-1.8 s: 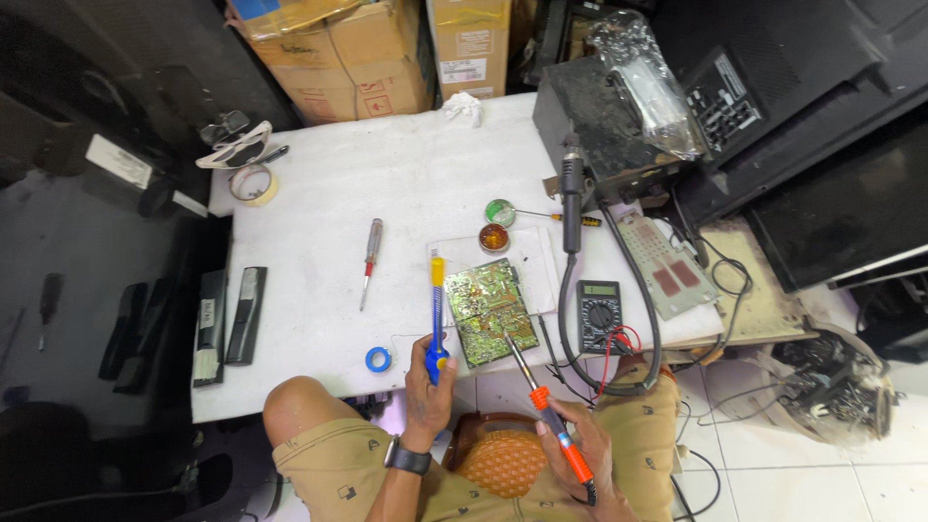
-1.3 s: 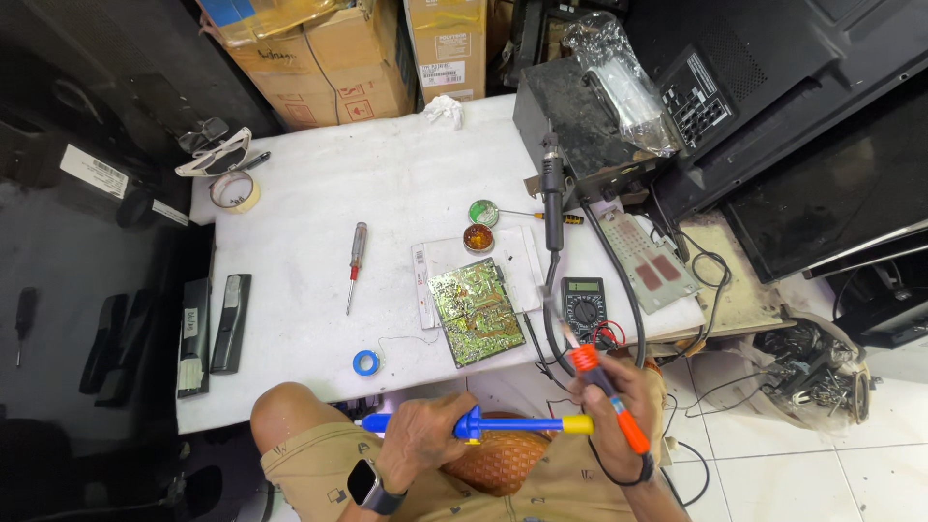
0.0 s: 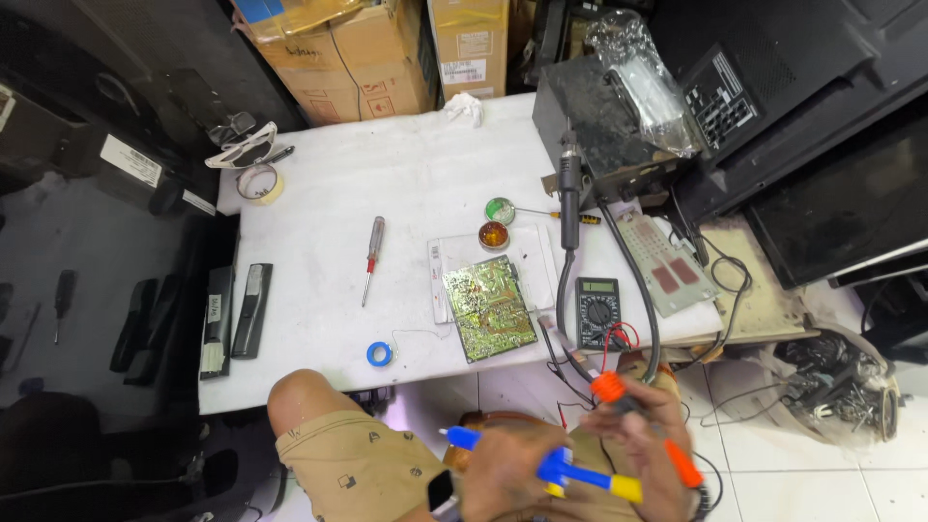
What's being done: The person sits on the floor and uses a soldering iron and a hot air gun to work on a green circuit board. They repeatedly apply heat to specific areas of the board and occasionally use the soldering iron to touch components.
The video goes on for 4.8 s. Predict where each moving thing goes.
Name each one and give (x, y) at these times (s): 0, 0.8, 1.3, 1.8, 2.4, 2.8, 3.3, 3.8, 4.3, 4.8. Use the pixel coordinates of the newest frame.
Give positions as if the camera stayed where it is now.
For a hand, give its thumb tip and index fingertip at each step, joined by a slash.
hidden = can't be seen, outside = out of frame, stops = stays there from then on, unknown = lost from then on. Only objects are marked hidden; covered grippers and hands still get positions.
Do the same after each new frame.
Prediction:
orange soldering iron: (624, 403) (516, 418) (512, 419) stops
blue and yellow desoldering pump: (551, 467) (398, 326) (401, 348) (402, 355) stops
left hand: (570, 478)/(566, 450) (411, 336)/(403, 309) (417, 364)/(408, 332) (419, 375)/(412, 342) stops
right hand: (626, 423)/(623, 385) (509, 428)/(510, 405) (507, 429)/(509, 406) (503, 429)/(503, 407) stops

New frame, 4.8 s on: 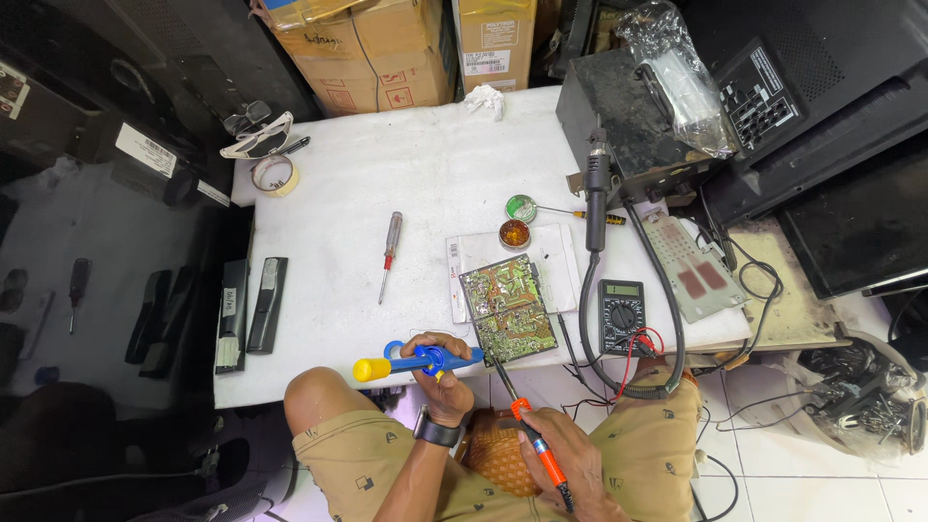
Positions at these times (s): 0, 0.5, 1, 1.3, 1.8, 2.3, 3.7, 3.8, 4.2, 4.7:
blue and yellow desoldering pump: (428, 361) (430, 361) (417, 347) (429, 334) (443, 331) (443, 331) (461, 355) stops
left hand: (446, 378)/(436, 346) (447, 378)/(438, 345) (433, 367)/(424, 331) (444, 353)/(438, 317) (463, 352)/(451, 315) (462, 352)/(452, 315) (490, 364)/(477, 340) stops

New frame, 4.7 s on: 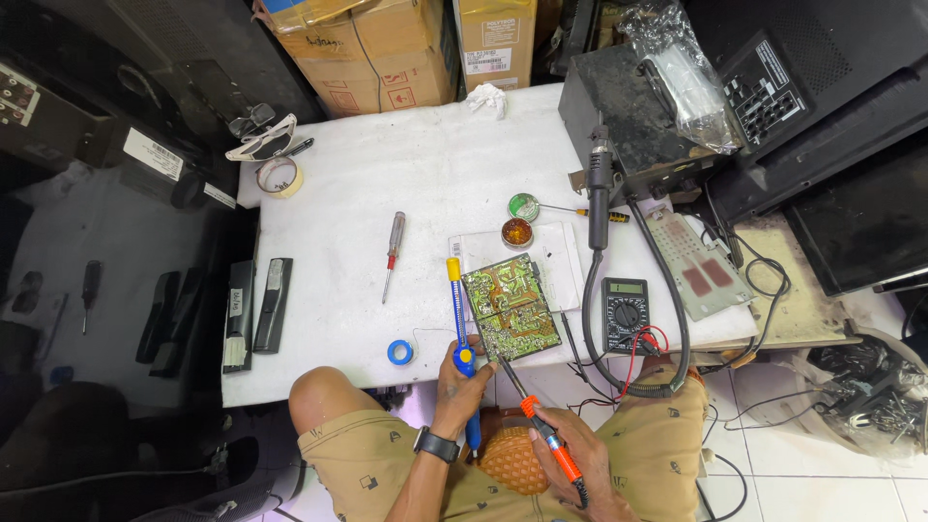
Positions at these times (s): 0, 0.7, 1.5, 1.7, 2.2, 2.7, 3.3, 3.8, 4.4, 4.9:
orange soldering iron: (541, 423) (537, 424) (542, 423) (568, 415) (634, 409) (638, 430) (640, 414) (582, 418) (547, 425) (539, 422)
blue and yellow desoldering pump: (464, 354) (463, 355) (463, 354) (461, 362) (527, 453) (571, 493) (565, 466) (461, 350) stops
left hand: (494, 363)/(480, 343) (492, 364)/(480, 341) (492, 362)/(480, 340) (488, 360)/(476, 346) (525, 451)/(520, 439) (582, 496)/(576, 473) (591, 490)/(577, 445) (486, 351)/(472, 326) stops
right hand: (533, 434)/(535, 411) (530, 435)/(532, 409) (536, 433)/(537, 408) (558, 432)/(571, 403) (636, 424)/(632, 391) (641, 450)/(636, 419) (638, 431)/(632, 393) (576, 429)/(586, 403) (539, 435)/(542, 411) (533, 432)/(533, 407)

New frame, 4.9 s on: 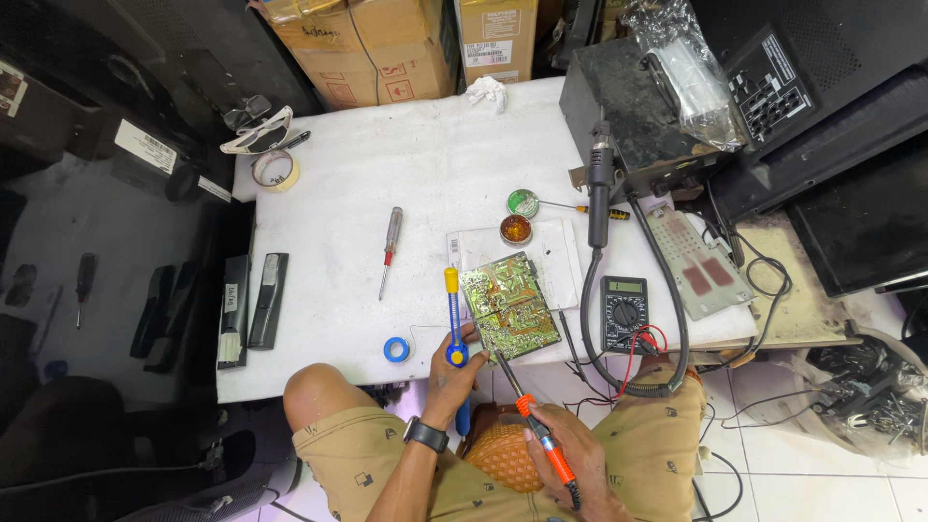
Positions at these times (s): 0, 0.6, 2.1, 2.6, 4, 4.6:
orange soldering iron: (536, 423) (543, 437) (542, 433) (556, 432) (568, 352) (564, 354)
blue and yellow desoldering pump: (457, 352) (459, 353) (460, 353) (461, 353) (511, 332) (506, 336)
left hand: (486, 353)/(476, 325) (485, 350)/(479, 339) (486, 350)/(481, 340) (486, 349)/(480, 340) (532, 337)/(521, 313) (532, 338)/(511, 316)
right hand: (531, 433)/(530, 408) (537, 449)/(538, 425) (536, 444)/(536, 421) (547, 442)/(552, 418) (547, 361)/(560, 347) (549, 361)/(558, 351)

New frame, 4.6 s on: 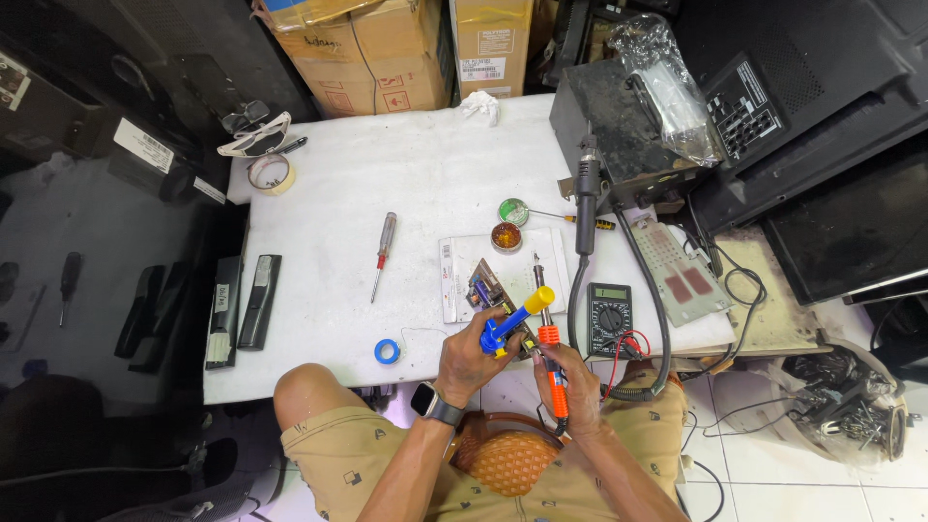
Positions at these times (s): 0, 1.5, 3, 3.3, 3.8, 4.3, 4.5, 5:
orange soldering iron: (551, 352) (509, 380) (495, 384) (516, 382) (528, 391) (512, 406) (522, 410) (530, 427)
blue and yellow desoldering pump: (496, 335) (436, 386) (428, 394) (433, 365) (436, 348) (433, 354) (433, 356) (432, 343)
green circuit board: (502, 307) (462, 338) (456, 340) (480, 317) stops
left hand: (520, 337)/(501, 315) (459, 376)/(458, 370) (460, 385)/(444, 374) (461, 357)/(451, 340) (460, 348)/(453, 328) (460, 353)/(450, 330) (461, 354)/(451, 332) (451, 348)/(451, 343)
right hand: (537, 360)/(545, 349) (486, 399)/(500, 375) (473, 409)/(484, 380) (489, 408)/(508, 379) (507, 415)/(520, 389) (508, 423)/(500, 404) (519, 423)/(523, 393) (523, 435)/(528, 411)

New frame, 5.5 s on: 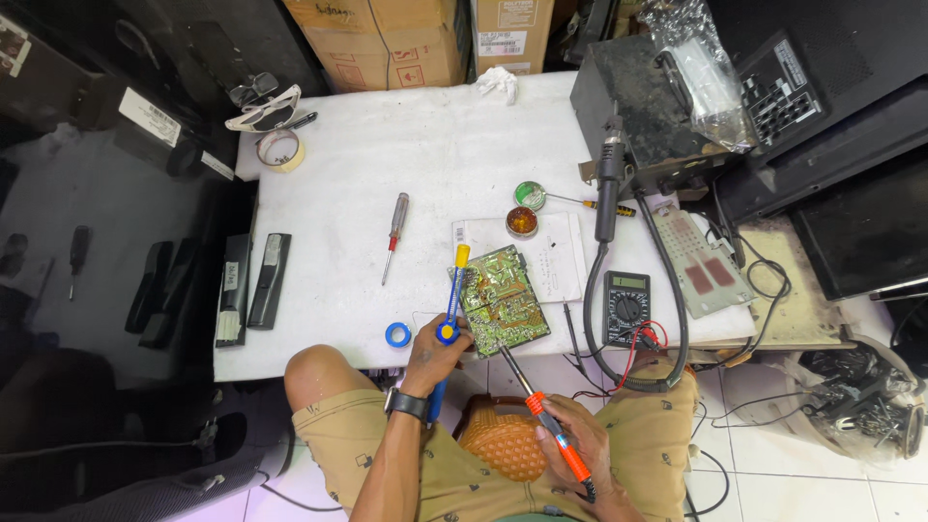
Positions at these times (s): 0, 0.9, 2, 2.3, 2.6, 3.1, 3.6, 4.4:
orange soldering iron: (547, 421) (537, 424) (623, 397) (606, 418) (603, 422) (546, 416) (557, 420) (530, 417)
blue and yellow desoldering pump: (447, 331) (447, 332) (518, 430) (523, 454) (540, 451) (401, 319) (439, 304) (436, 304)
left hand: (471, 334)/(468, 329) (471, 341)/(468, 328) (511, 431)/(525, 411) (544, 460)/(526, 441) (562, 463)/(558, 438) (427, 314)/(409, 298) (464, 305)/(459, 295) (462, 305)/(458, 294)
right hand: (542, 429)/(545, 404) (530, 432)/(532, 407) (629, 418)/(621, 384) (610, 444)/(605, 407) (609, 445)/(602, 408) (542, 427)/(543, 397) (552, 432)/(556, 401) (526, 428)/(527, 402)

